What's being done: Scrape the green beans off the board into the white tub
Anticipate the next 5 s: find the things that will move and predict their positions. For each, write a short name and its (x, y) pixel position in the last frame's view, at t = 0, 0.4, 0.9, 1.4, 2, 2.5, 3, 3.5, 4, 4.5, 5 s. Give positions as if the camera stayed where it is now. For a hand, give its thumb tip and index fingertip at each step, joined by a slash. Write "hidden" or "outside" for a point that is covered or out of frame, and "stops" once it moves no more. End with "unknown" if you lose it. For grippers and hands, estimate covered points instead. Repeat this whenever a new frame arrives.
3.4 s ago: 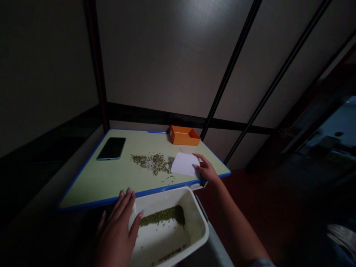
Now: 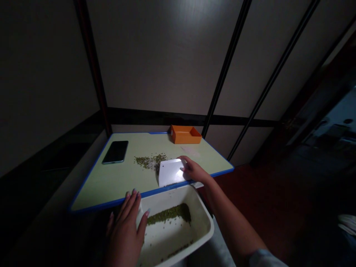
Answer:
white plastic scraper card: hidden (172, 175) (192, 157) (192, 162) (193, 163) (192, 166) (190, 165) (189, 166) (189, 166) (189, 168) (189, 165)

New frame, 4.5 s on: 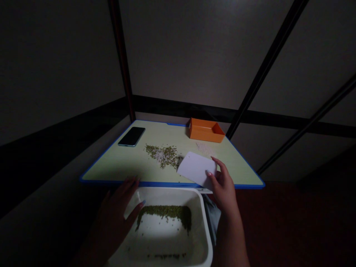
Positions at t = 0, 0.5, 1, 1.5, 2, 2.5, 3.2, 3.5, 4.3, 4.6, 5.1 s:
left hand: (139, 203)/(139, 183) (139, 203)/(139, 182) (139, 203)/(139, 183) (139, 203)/(139, 182) (139, 202)/(139, 182) (139, 203)/(139, 182) (127, 200)/(139, 183) stops

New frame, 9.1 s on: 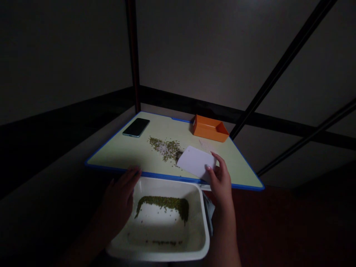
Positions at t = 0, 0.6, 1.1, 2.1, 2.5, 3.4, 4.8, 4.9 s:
white plastic scraper card: (196, 162) (195, 162) (197, 162) (193, 162) (193, 160) (185, 162) (207, 164) (214, 164)
right hand: (207, 166)/(211, 155) (206, 166)/(210, 155) (207, 166)/(212, 154) (204, 165)/(208, 154) (203, 164)/(207, 153) (198, 165)/(199, 152) (217, 169)/(221, 163) (223, 171)/(225, 170)

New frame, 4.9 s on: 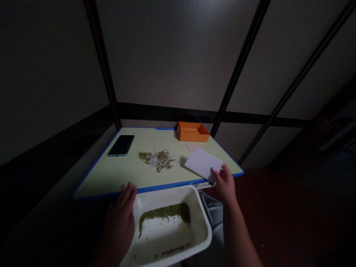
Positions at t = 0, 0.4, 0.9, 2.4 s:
white plastic scraper card: (203, 165) (194, 173) (196, 152) (192, 159)
right hand: (211, 168)/(213, 168) (205, 182)/(208, 186) (205, 157)/(208, 148) (201, 161)/(203, 151)

